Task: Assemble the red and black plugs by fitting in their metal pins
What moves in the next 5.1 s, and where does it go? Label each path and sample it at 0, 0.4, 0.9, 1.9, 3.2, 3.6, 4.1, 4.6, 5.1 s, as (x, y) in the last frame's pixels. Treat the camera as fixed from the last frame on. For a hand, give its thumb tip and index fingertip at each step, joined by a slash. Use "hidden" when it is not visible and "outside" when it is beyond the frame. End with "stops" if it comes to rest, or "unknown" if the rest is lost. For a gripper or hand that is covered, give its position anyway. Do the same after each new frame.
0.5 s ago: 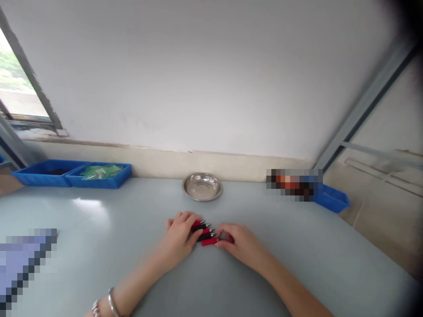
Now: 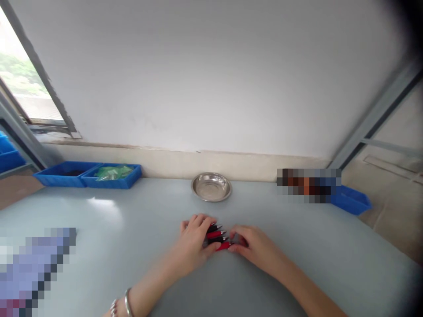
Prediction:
red pen-like plug with metal tip: (208, 225) (208, 225) (208, 225) (206, 225) (203, 222) (217, 225) (223, 231) stops
small clear and red cap: (239, 240) (239, 240) (241, 240) (237, 240) (239, 238) (243, 231) stops
left hand: (217, 245)/(219, 226) (212, 237)/(214, 224) (210, 228)/(214, 223) (201, 224)/(211, 222) (196, 223)/(195, 227) (208, 227)/(211, 227) (213, 231)/(214, 231) (217, 232)/(216, 230) (217, 233)/(213, 241)
right hand: (232, 248)/(231, 244) (232, 246)/(232, 245) (233, 246)/(231, 245) (232, 246)/(230, 246) (230, 244)/(230, 242) (229, 236)/(228, 227) (231, 233)/(231, 240) (234, 225)/(239, 242) (235, 227)/(244, 244)

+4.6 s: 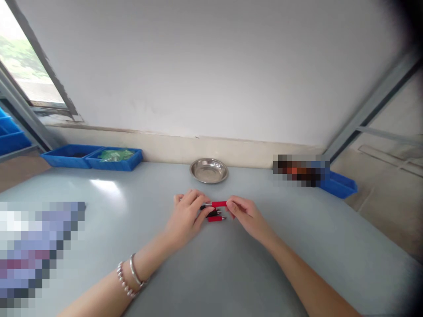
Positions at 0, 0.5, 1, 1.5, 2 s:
left hand: (211, 206)/(210, 205) (211, 208)/(207, 215) stops

